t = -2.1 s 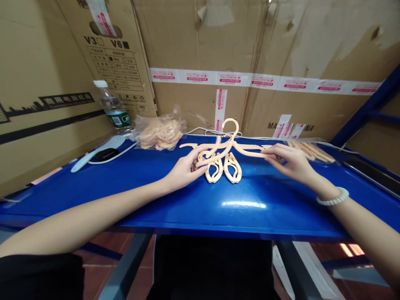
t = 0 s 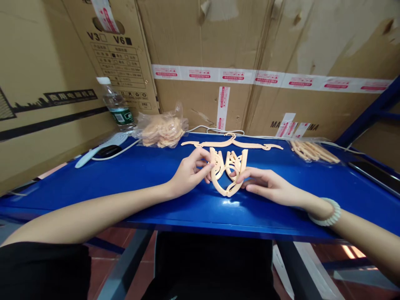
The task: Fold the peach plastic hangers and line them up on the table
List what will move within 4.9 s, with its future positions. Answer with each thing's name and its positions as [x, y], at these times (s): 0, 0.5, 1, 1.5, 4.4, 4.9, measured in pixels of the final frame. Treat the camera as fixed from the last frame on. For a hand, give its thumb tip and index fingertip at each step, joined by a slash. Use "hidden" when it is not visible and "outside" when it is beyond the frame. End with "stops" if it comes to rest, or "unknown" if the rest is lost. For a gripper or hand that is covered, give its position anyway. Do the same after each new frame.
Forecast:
peach folding hanger: [227, 175] [233, 173] [234, 174] [255, 161] [246, 167] [246, 167]
left hand: [218, 164]/[210, 161] [220, 178]/[230, 168] [221, 193]/[234, 166] [216, 186]/[224, 170] unknown
right hand: [246, 187]/[238, 184] [245, 191]/[231, 173] [248, 195]/[232, 177] [255, 167]/[248, 159] [248, 174]/[245, 164] [249, 173]/[245, 164]

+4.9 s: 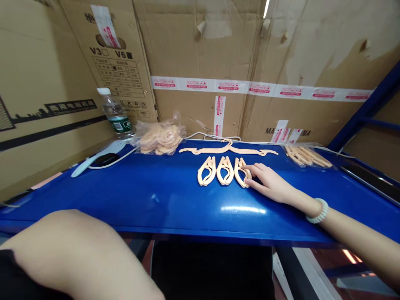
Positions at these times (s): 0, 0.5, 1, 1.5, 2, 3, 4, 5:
peach folding hanger: [229, 147] [229, 147] [229, 147] [229, 147] [229, 147] [229, 147] [232, 151] [234, 139]
right hand: [244, 178]/[241, 169] [244, 178]/[240, 169] [243, 187]/[240, 171] [243, 185]/[238, 171] [244, 185]/[237, 170] [260, 164]/[255, 156] [259, 161]/[255, 158] [263, 158]/[262, 152]

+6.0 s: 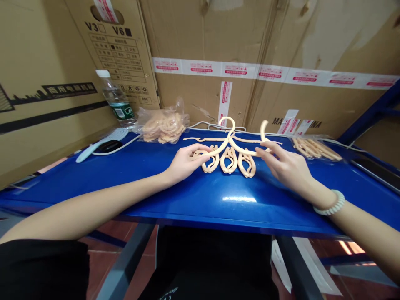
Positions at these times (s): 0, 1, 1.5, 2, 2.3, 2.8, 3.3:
peach folding hanger: [229, 139] [228, 170] [233, 164] [233, 163] [233, 163] [241, 160] [264, 163]
left hand: [211, 156]/[211, 152] [218, 161]/[205, 147] [219, 170]/[221, 162] [220, 185]/[233, 159] [219, 182]/[232, 157] [218, 188]/[230, 171] [217, 187]/[227, 176]
right hand: [268, 158]/[255, 151] [255, 167]/[253, 159] [251, 181]/[235, 166] [249, 183]/[236, 164] [250, 186]/[236, 166] [257, 174]/[245, 159] [262, 167]/[262, 165]

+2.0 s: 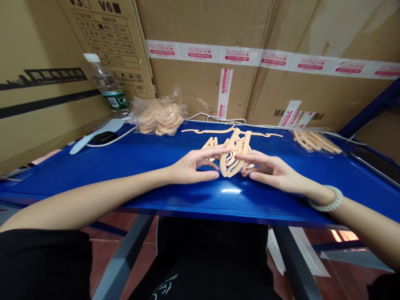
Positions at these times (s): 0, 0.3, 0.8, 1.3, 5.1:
peach folding hanger: [234, 155] [233, 155] [242, 152] [264, 156] [258, 154]
left hand: [219, 177]/[233, 151] [219, 174]/[232, 148] [218, 180]/[230, 163] [216, 179]/[227, 168] unknown
right hand: [249, 175]/[236, 156] [250, 178]/[236, 158] [258, 166]/[245, 151] [263, 160]/[262, 158] [255, 168]/[252, 147]

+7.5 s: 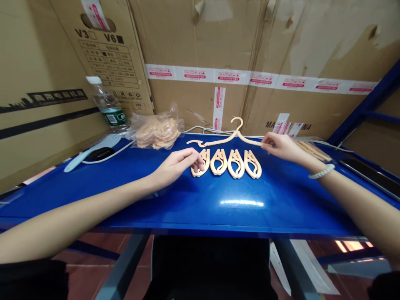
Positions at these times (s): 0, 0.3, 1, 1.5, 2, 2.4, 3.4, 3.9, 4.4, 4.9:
peach folding hanger: [236, 133] [253, 111] [225, 146] [226, 148] [224, 148] [227, 179] [227, 171] [226, 174] [247, 159] [272, 165]
left hand: [202, 154]/[201, 165] [199, 148]/[201, 150] [203, 161]/[207, 153] [203, 161]/[204, 152] [202, 160]/[203, 148] [209, 168]/[202, 138] [214, 184]/[221, 166] [214, 195]/[227, 167] [213, 203]/[228, 173] [211, 200]/[227, 174]
right hand: [261, 145]/[264, 146] [276, 137]/[275, 134] [259, 160]/[252, 157] [266, 160]/[254, 155] [257, 158]/[253, 151] [249, 164]/[260, 159] [242, 192]/[230, 174] [243, 194]/[229, 178] [260, 167]/[246, 158] [274, 171]/[266, 167]

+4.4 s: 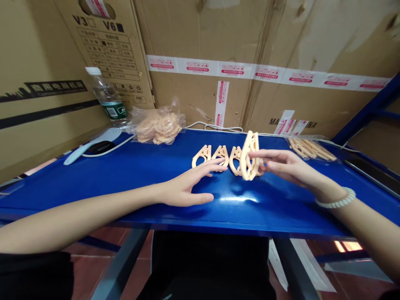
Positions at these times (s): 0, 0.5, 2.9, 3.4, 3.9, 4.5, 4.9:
peach folding hanger: [250, 156] [275, 163] [254, 143] stops
right hand: [263, 164]/[249, 155] [278, 169]/[269, 165] unknown

